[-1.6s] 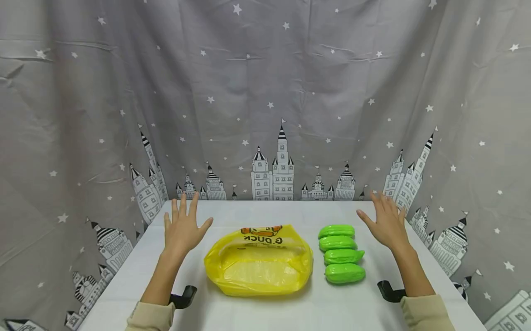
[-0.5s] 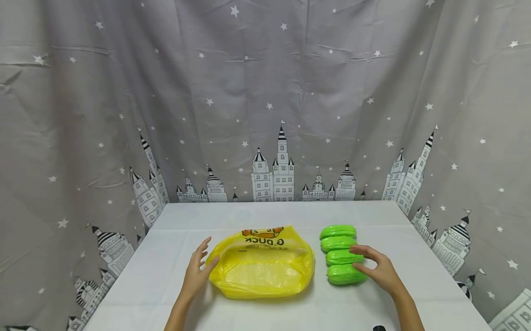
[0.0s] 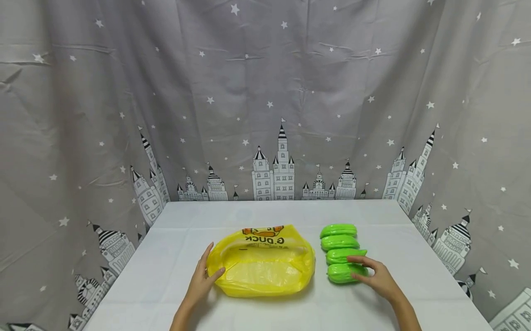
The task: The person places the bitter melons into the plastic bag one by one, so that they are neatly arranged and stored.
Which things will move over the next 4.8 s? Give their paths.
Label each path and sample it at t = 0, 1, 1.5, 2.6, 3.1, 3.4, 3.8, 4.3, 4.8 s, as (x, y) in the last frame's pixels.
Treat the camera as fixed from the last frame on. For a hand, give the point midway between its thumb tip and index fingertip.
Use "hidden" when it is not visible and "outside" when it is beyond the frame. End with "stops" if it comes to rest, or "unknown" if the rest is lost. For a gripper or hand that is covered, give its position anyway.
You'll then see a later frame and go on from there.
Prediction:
green bitter melon: (347, 273) (347, 272) (346, 270) (347, 270) (346, 270) (345, 268) (341, 265) (330, 257) (312, 250)
right hand: (338, 264) (336, 272) (337, 270) (338, 270) (339, 269) (338, 267) (336, 262) (329, 256) (311, 250)

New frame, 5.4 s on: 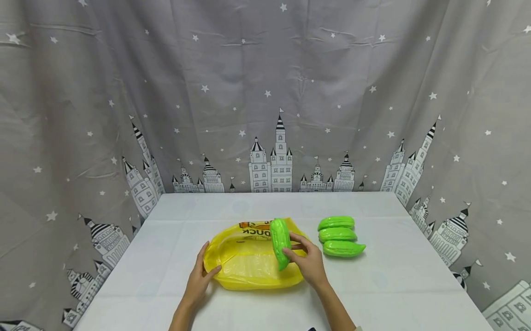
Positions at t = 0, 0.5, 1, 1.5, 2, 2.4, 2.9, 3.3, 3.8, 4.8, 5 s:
green bitter melon: (280, 243) (255, 247) (240, 252) (235, 253) (233, 256) (232, 256) (230, 257) stops
right hand: (275, 241) (250, 245) (233, 245) (229, 245) (225, 247) (224, 248) (222, 249) (220, 249) (222, 249) (233, 253) (245, 246)

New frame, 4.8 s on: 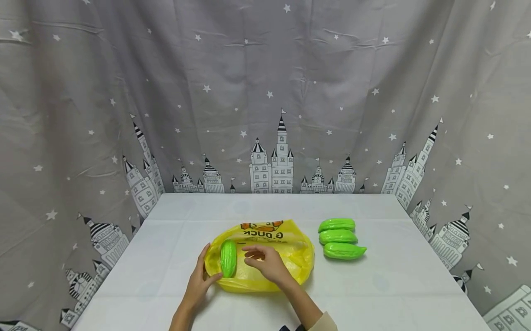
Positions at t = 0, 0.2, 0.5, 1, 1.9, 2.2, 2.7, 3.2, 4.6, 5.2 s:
right hand: (234, 254) (246, 247) (264, 243) (292, 233) (326, 232) (329, 237) (331, 240) (329, 244) (331, 250) (329, 252)

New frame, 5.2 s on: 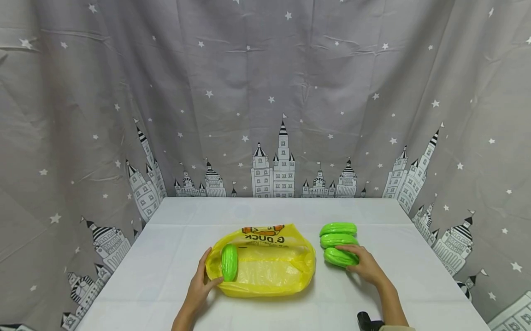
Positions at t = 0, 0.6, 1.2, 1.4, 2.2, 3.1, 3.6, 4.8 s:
green bitter melon: (342, 258) (340, 260) (335, 260) (334, 258) (323, 248) (291, 242) (271, 246) (246, 259)
right hand: (331, 256) (328, 257) (325, 255) (325, 253) (316, 241) (285, 234) (265, 239) (240, 251)

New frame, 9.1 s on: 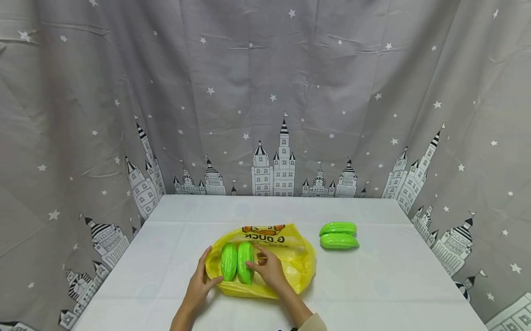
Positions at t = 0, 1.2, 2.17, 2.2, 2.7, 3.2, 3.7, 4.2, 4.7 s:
right hand: (241, 252) (305, 222) (333, 231) (333, 232) (330, 236) (328, 238) stops

